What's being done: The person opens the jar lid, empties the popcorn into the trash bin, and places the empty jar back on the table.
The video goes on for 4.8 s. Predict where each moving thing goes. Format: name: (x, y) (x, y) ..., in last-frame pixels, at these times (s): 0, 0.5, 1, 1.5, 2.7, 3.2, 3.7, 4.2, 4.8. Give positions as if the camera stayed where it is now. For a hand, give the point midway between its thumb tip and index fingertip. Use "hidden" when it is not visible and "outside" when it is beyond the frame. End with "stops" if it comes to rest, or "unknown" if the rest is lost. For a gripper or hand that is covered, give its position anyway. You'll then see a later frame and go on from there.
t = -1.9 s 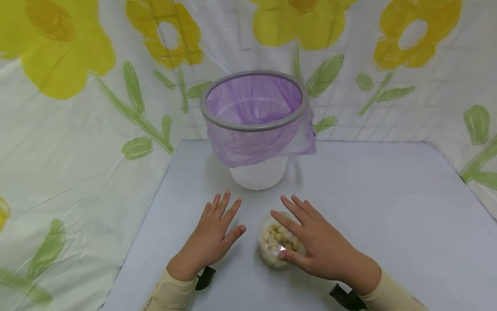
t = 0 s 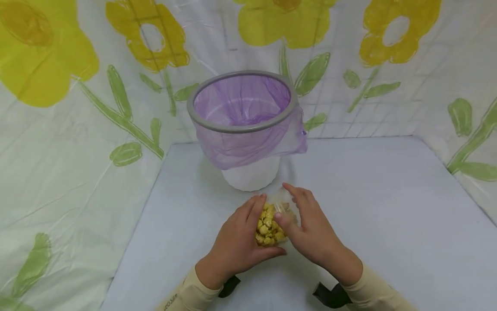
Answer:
clear plastic jar: (272, 224) (272, 228) (269, 249) (270, 252) (269, 220) (268, 231) (265, 242) (267, 259) (274, 241)
clear plastic jar lid: (286, 212) (283, 214) (283, 228) (286, 229) (278, 201) (279, 214) (278, 224) (283, 234) (289, 217)
yellow popcorn: (269, 227) (267, 233) (264, 252) (266, 256) (267, 223) (264, 235) (260, 245) (264, 265) (270, 246)
left hand: (273, 226) (272, 227) (270, 240) (270, 240) (271, 218) (273, 230) (268, 237) (270, 243) (273, 230)
right hand: (276, 199) (270, 207) (268, 227) (271, 228) (263, 194) (264, 214) (260, 226) (268, 236) (284, 206)

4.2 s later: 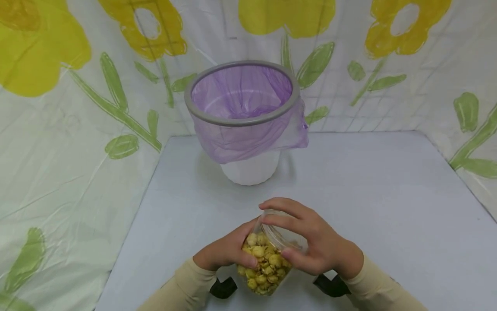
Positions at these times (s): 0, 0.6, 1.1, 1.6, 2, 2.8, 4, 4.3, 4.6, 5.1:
clear plastic jar: (266, 257) (274, 239) (275, 218) (271, 212) (273, 220) (274, 250) (274, 242) (271, 238) (269, 234) (266, 234)
clear plastic jar lid: (283, 232) (289, 215) (287, 200) (283, 195) (282, 201) (284, 226) (306, 222) (322, 222) (331, 221) (341, 220)
yellow popcorn: (263, 263) (270, 243) (272, 222) (270, 215) (271, 222) (272, 254) (273, 249) (270, 246) (268, 241) (265, 240)
left hand: (270, 240) (272, 227) (276, 218) (275, 214) (275, 216) (274, 235) (269, 229) (265, 226) (263, 222) (260, 222)
right hand: (268, 234) (284, 203) (279, 178) (271, 182) (267, 190) (266, 229) (292, 227) (307, 222) (315, 219) (321, 220)

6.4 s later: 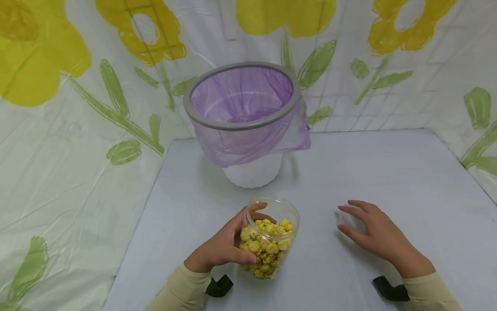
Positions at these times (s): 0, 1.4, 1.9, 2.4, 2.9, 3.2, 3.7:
clear plastic jar: (269, 238) (268, 238) (266, 240) (262, 241) (260, 243) stops
yellow popcorn: (266, 246) (266, 246) (264, 248) (260, 249) (257, 249) stops
left hand: (262, 227) (261, 227) (259, 227) (254, 228) (252, 230) (253, 232) (251, 234)
right hand: (336, 219) (335, 230) (333, 211) (321, 160) (304, 127) (302, 115) (289, 107)

